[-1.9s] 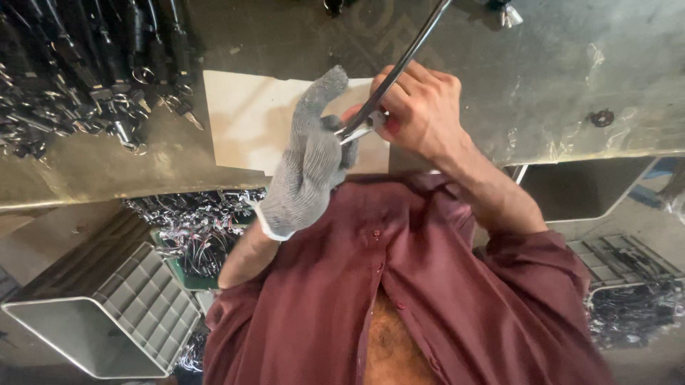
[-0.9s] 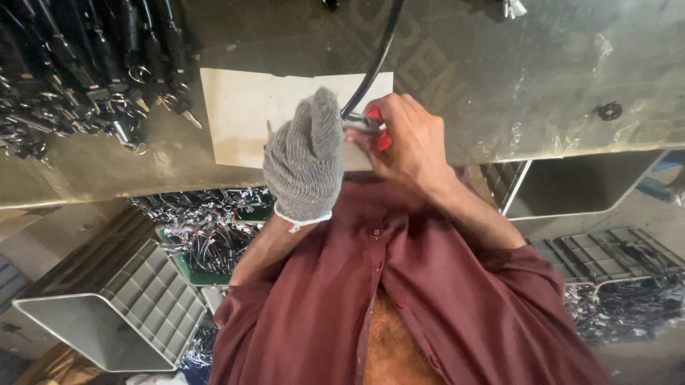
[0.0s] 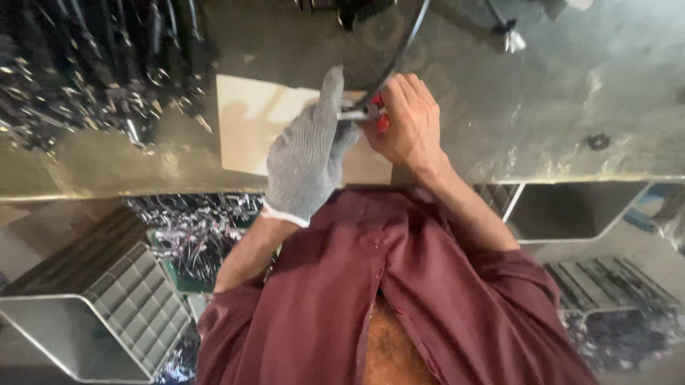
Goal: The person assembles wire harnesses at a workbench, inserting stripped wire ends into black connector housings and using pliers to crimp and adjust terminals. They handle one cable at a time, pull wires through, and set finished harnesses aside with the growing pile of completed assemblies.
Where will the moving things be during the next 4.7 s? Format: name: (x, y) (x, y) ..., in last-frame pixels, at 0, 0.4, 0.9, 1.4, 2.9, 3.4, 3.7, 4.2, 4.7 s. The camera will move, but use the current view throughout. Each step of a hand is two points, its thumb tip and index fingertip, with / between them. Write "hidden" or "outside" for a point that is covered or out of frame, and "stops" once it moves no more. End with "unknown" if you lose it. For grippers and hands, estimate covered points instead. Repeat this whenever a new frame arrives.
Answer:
red and yellow long-nose pliers: (378, 112) (388, 88) (395, 91) stops
black key switch wire harness: (370, 93) (196, 50) hidden hidden hidden hidden hidden hidden hidden
black key switch wire harness: hidden hidden hidden hidden (395, 190) (419, 255) (361, 155) (323, 189) (329, 180)
left hand: (358, 131)/(334, 72) (216, 52)/(156, 16) (341, 79)/(314, 35) (338, 101)/(298, 66) (387, 202)/(396, 188) (393, 254)/(398, 239) (358, 197)/(376, 178) (381, 200)/(358, 156) (391, 187)/(381, 158)
right hand: (366, 118)/(384, 99) (372, 75)/(415, 21) outside outside (408, 233)/(399, 200) (606, 312)/(550, 273) (399, 187)/(391, 153) (390, 193)/(395, 167) (387, 181)/(395, 157)

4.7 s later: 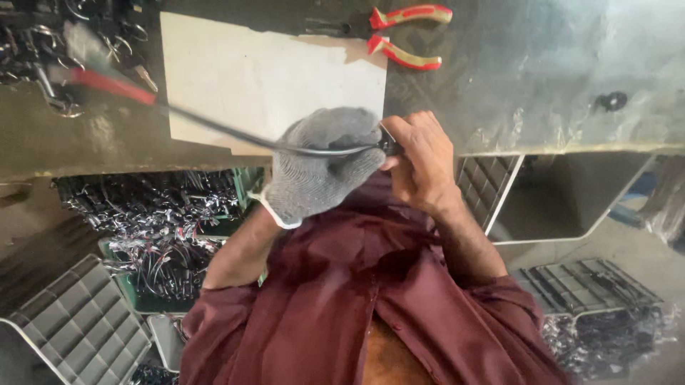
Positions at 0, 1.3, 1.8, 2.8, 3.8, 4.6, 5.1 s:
black key switch wire harness: (305, 151) (315, 150) (340, 53) (318, 170) (348, 154) hidden hidden
left hand: (380, 158)/(367, 120) (385, 164)/(387, 142) (373, 57)/(383, 63) (415, 183)/(410, 156) (423, 191)/(438, 100) (385, 130)/(382, 104) (395, 148)/(385, 108)
right hand: (375, 153)/(384, 120) (382, 171)/(347, 147) (373, 128)/(375, 116) (389, 158)/(361, 135) (440, 153)/(411, 146) unknown

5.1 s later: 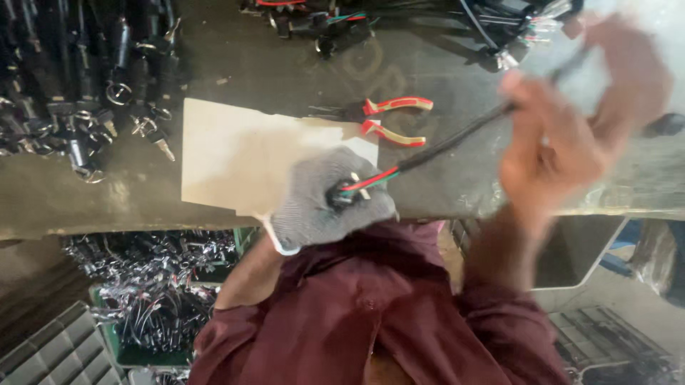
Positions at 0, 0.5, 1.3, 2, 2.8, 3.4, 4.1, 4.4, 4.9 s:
red and yellow long-nose pliers: (375, 118) (375, 118) (375, 118) (375, 118) (375, 118) (375, 118) (375, 118) (375, 118) (409, 125)
black key switch wire harness: (423, 157) (371, 196) (420, 177) (340, 126) (312, 188) (329, 144) (318, 191) (346, 125) (375, 147)
left hand: (387, 217)/(377, 180) (368, 190)/(383, 169) (419, 255)/(426, 246) (323, 166)/(357, 148) (380, 194)/(365, 171) (367, 183)/(362, 160) (375, 208)/(376, 200) (368, 170)/(368, 138) (345, 185)/(354, 168)
right hand: (527, 106)/(528, 84) (389, 249)/(365, 250) (479, 246)/(421, 242) (376, 181)/(359, 144) (378, 185)/(383, 159) (384, 184)/(370, 185) (377, 221)/(348, 191) (378, 191)/(386, 141) (396, 141)/(396, 114)

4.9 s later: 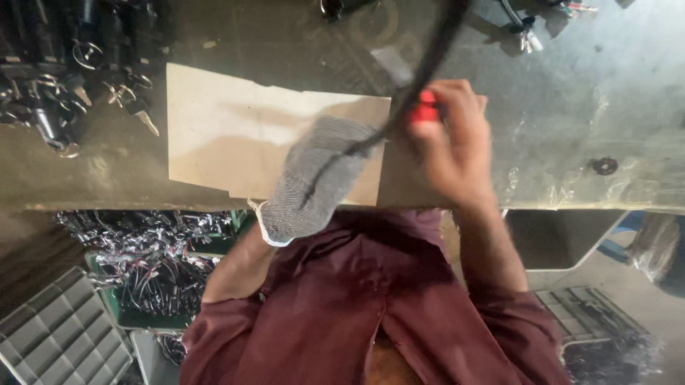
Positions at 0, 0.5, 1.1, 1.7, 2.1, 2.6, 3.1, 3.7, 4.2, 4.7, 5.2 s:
red and yellow long-nose pliers: (424, 105) (401, 156) (400, 162) (397, 174) (410, 182) (404, 125) (413, 116) stops
black key switch wire harness: (385, 130) (400, 150) (390, 143) (408, 136) (427, 197) (265, 131) hidden hidden hidden hidden hidden
black key switch wire harness: hidden hidden hidden hidden hidden hidden hidden (404, 193) (355, 306) (344, 175) (456, 231)
left hand: (349, 173)/(359, 154) (360, 190)/(355, 127) (380, 183)/(345, 123) (355, 168)/(343, 137) (383, 245)/(392, 169) (273, 156)/(215, 77) (324, 129)/(296, 65) (407, 269)/(411, 261) (399, 208)/(406, 198) (397, 200)/(411, 192) (447, 247)/(457, 222)
right hand: (407, 122)/(409, 90) (373, 143)/(402, 131) (380, 154)/(396, 130) (379, 173)/(401, 158) (366, 173)/(395, 163) (383, 151)/(419, 102) outside (432, 189)/(403, 179) (378, 317)/(379, 293) (413, 208)/(430, 160) (660, 330)/(629, 309)

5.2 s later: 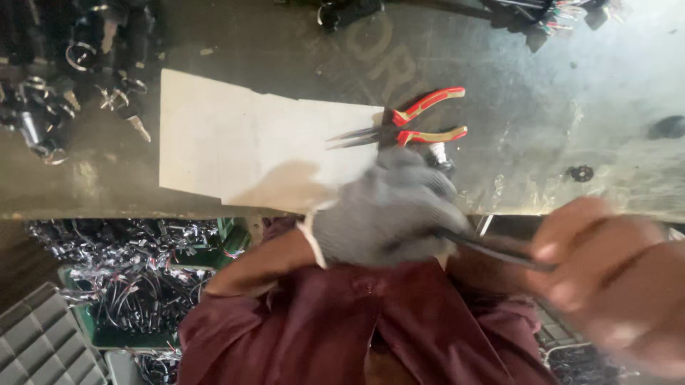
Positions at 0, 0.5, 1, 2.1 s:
black key switch wire harness: (449, 235) (334, 136) (315, 182) (309, 159)
left hand: (442, 251)/(451, 226) (380, 157)/(373, 125) (393, 195)/(376, 169) (375, 194)/(386, 156)
right hand: (643, 325)/(613, 306) (393, 183)/(389, 151) (404, 171)/(405, 141) (375, 191)/(355, 173)

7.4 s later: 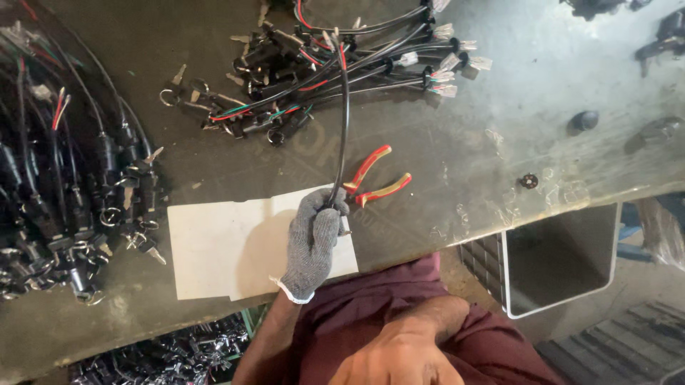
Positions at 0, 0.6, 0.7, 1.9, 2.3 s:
black key switch wire harness: (339, 176) (350, 172) (355, 167) stops
left hand: (332, 212)/(336, 195) (341, 209)/(344, 191) (346, 207)/(347, 190) (354, 201)/(347, 186) (351, 199)/(346, 184)
right hand: outside/(410, 381) outside/(417, 376) outside/(418, 378) outside outside

